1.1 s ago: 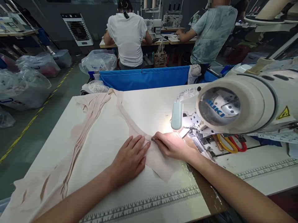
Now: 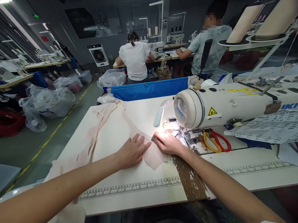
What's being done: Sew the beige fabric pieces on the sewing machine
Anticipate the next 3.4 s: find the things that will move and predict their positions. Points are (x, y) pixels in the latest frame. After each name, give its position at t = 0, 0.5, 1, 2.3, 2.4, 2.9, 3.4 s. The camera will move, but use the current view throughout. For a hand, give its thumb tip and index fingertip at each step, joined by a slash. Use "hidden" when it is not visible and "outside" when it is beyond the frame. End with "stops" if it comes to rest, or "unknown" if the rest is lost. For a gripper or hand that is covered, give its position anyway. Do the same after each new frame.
small dark marking tool: (153, 139) (155, 141) (189, 152) hidden hidden hidden hidden
left hand: (141, 153)/(149, 143) (143, 153)/(150, 144) (138, 132)/(142, 132) (148, 143)/(145, 132) (148, 143)/(146, 133) (149, 145)/(148, 135) (150, 147)/(151, 137)
right hand: (154, 140)/(154, 140) (153, 144)/(156, 143) (193, 152)/(189, 155) (155, 143)/(151, 141) (154, 144)/(152, 144) (156, 144)/(155, 148) (156, 147)/(156, 150)

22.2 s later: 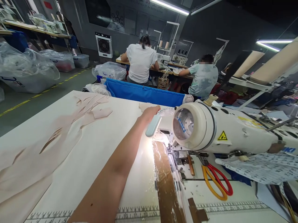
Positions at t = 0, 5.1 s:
beige fabric piece: (145, 108) (157, 123)

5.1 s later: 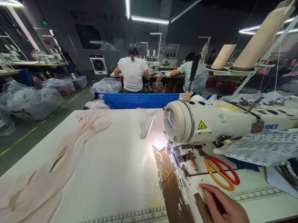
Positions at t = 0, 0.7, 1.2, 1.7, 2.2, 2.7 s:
metal bobbin case: hidden (170, 194) (166, 192) (167, 202) (177, 218) (182, 221)

